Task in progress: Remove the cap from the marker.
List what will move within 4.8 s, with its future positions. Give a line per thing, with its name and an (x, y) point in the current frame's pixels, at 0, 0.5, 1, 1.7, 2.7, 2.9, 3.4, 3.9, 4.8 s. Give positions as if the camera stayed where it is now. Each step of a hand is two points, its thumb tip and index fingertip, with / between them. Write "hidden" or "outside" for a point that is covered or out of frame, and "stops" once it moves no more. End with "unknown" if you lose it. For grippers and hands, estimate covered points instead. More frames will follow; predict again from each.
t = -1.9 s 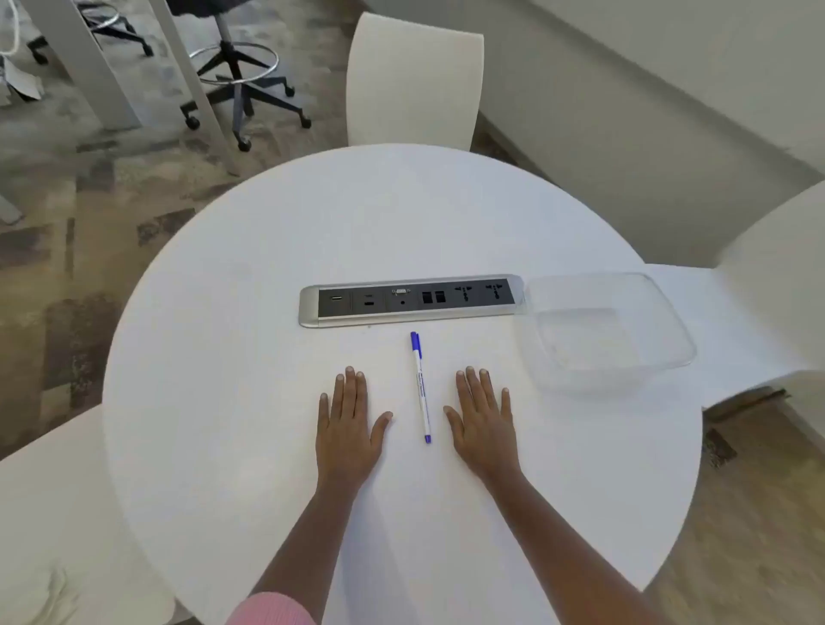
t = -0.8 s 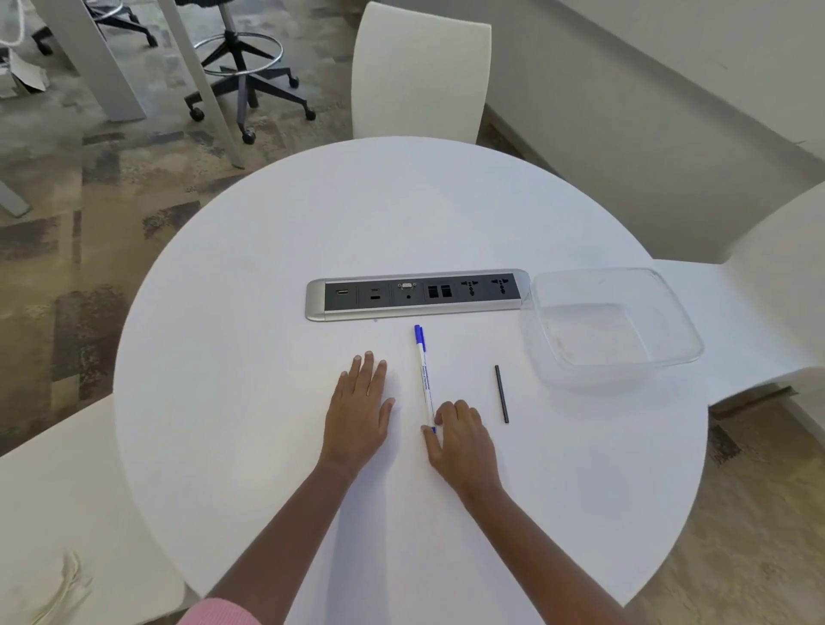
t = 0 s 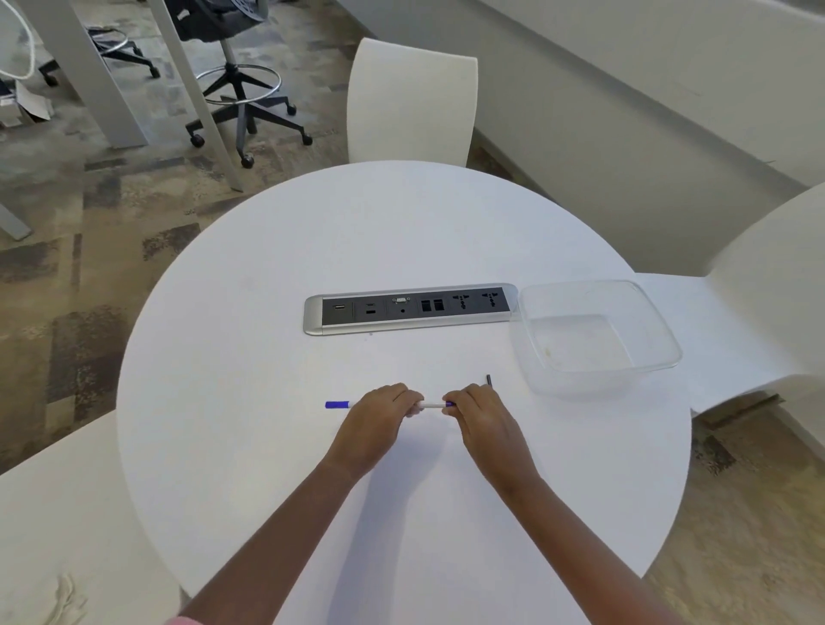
white marker with blue tip cover: (387, 405) (383, 396) (388, 396) (389, 391) stops
right hand: (451, 416)/(453, 412) (452, 412)/(447, 426) (453, 416)/(455, 413) (456, 400)/(450, 417) (455, 406)/(455, 406) (465, 412)/(473, 414) (458, 402)/(468, 425) (465, 418)/(473, 418) (453, 410)/(456, 409)

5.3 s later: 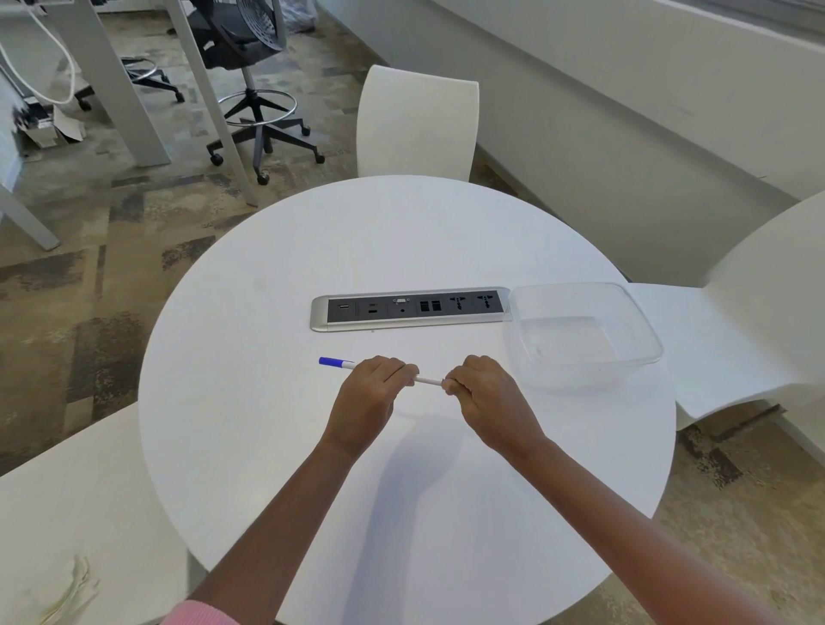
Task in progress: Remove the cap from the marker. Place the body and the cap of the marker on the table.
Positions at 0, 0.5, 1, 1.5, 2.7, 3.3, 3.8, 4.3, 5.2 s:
white marker with blue tip cover: (383, 372) (379, 367) (379, 364) (378, 364) (378, 366) (378, 365) (373, 369) (370, 367) (361, 372)
small blue end cap: (447, 383) (446, 379) (446, 378) (447, 378) (442, 383) (443, 376) (444, 383) (439, 379) (469, 390)
left hand: (390, 384)/(407, 379) (388, 381)/(404, 376) (387, 379)/(405, 373) (389, 381)/(405, 373) (386, 381)/(404, 377) (386, 379)/(403, 374) (383, 385)/(399, 378) (381, 382)/(395, 376) (372, 380)/(386, 382)
right hand: (451, 378)/(451, 391) (436, 382)/(444, 374) (450, 371)/(445, 391) (453, 390)/(459, 385) (444, 374)/(445, 404) (450, 376)/(456, 382) (446, 361)/(437, 397) (452, 380)/(447, 386) (480, 396)/(486, 402)

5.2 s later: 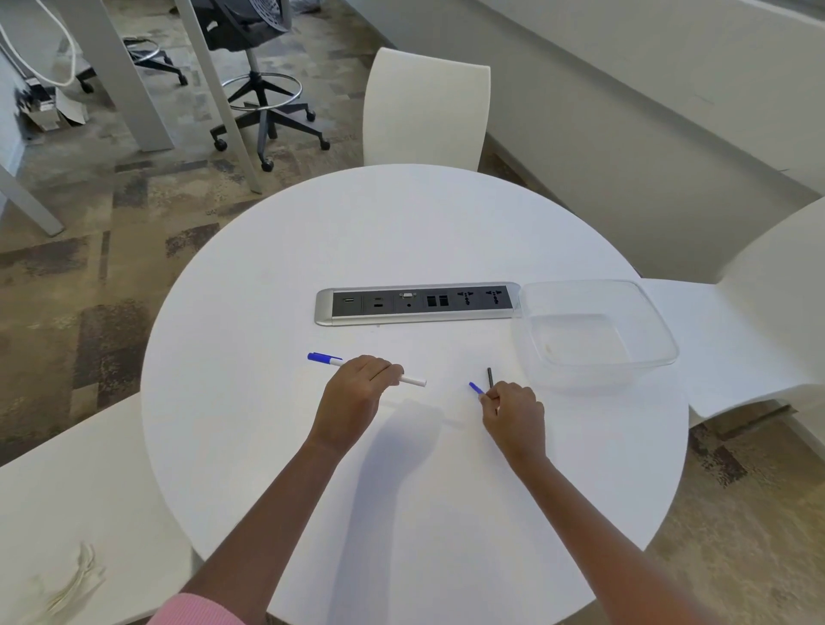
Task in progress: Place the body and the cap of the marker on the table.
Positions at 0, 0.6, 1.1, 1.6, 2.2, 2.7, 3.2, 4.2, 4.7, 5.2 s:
white marker with blue tip cover: (367, 370) (381, 371) (434, 386) (457, 373) (453, 361) (446, 368) (442, 373) (449, 372) (460, 323) (449, 350)
dark blue ink cartridge: hidden hidden hidden hidden hidden hidden hidden hidden (422, 386) (428, 368)
left hand: (378, 379)/(392, 380) (391, 384)/(400, 380) (426, 407)/(441, 395) (415, 394)/(418, 362) (397, 401)/(379, 370) (391, 415)/(377, 383) stops
right hand: (488, 395)/(494, 401) (467, 395)/(471, 404) (438, 372)/(427, 382) (458, 369)/(450, 377) (450, 364)/(448, 361) (447, 373)/(444, 366) (441, 377)/(441, 372) (447, 378)/(447, 373) (455, 330)/(455, 332) (445, 351)/(447, 349)

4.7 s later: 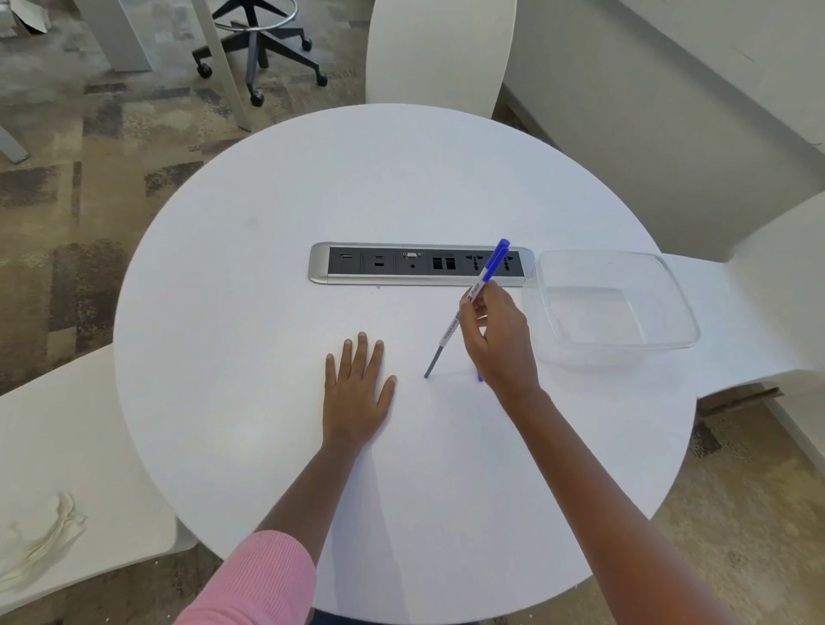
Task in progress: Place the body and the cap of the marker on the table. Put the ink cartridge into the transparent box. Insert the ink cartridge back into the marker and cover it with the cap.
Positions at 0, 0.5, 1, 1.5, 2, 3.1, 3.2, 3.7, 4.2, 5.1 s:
white marker with blue tip cover: (474, 291) (457, 319) (418, 360) stops
dark blue ink cartridge: (433, 362) (441, 342) (441, 342) (441, 342) (438, 340) (586, 288) (590, 295) (585, 310) (594, 310) (594, 310)
left hand: (387, 380)/(375, 347) (386, 382)/(374, 348) (384, 381)/(375, 345) (382, 381)/(375, 346) (382, 386)/(375, 349) (391, 361)/(379, 344) (393, 362)/(380, 346) (393, 361)/(379, 343) (393, 362)/(381, 344) (387, 357)/(381, 325)
right hand: (469, 298)/(469, 301) (453, 321)/(455, 318) (417, 357)/(421, 356) (407, 359)/(419, 358) (442, 347)/(445, 341) (611, 290)/(598, 291) (612, 295)/(598, 295) (604, 309)/(588, 308) (595, 272)/(581, 268) (411, 371)/(423, 358)

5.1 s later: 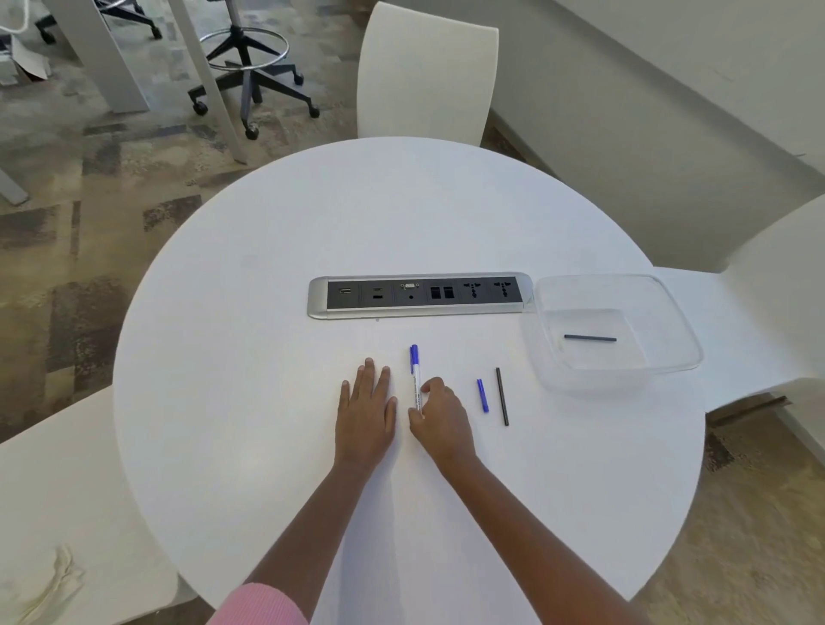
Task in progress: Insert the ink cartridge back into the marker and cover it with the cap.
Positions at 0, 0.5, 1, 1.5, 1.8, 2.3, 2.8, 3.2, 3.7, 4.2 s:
white marker with blue tip cover: (418, 397) (409, 377) (395, 376) (393, 370) (398, 371) (401, 374) (402, 372) (402, 369) (389, 369) (390, 367)
small blue end cap: (482, 396) (482, 396) (482, 396) (482, 396) (482, 396) (482, 396) (482, 396) (482, 396) (479, 389) (459, 353)
black ink cartridge: (501, 397) (501, 397) (501, 393) (500, 384) (493, 345) (487, 345) (483, 350) (450, 348) hidden hidden
left hand: (389, 392)/(382, 359) (410, 378)/(427, 392) (395, 368)/(404, 374) (396, 360)/(402, 366) (398, 362)/(406, 368) (401, 367)/(412, 373) (402, 365)/(413, 370) (404, 361)/(412, 367) (393, 359)/(398, 364) (392, 359)/(399, 364)
right hand: (414, 405)/(425, 391) (420, 390)/(417, 386) (506, 397)/(509, 387) (508, 392)/(501, 384) (490, 347)/(488, 344) (481, 347)/(480, 344) (476, 353)/(473, 350) (482, 361)/(469, 334) (486, 399)/(490, 396) (473, 363)/(467, 357)

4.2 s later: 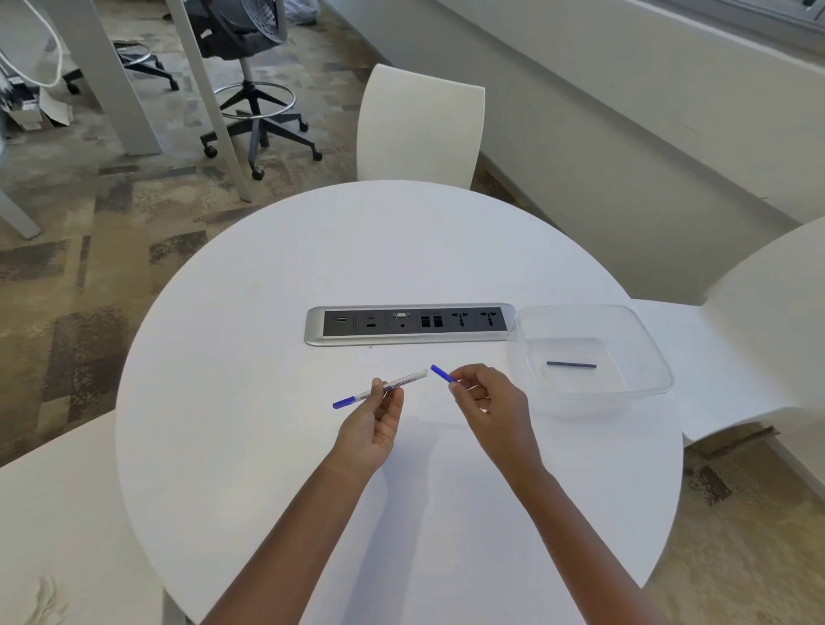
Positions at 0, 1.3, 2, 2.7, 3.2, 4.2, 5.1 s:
white marker with blue tip cover: (380, 389) (378, 380) (379, 378) (381, 378) (381, 376) stops
left hand: (383, 382)/(389, 387) (382, 373)/(390, 376) (382, 371)/(390, 373) (385, 369)/(393, 372) (385, 368)/(394, 370) (387, 369)/(396, 370) (387, 362)/(394, 363)
right hand: (456, 384)/(451, 379) (458, 387)/(449, 383) (456, 381)/(450, 388) (457, 389)/(453, 388) (451, 386)/(449, 388) (454, 383)/(451, 405) (455, 376)/(455, 411)

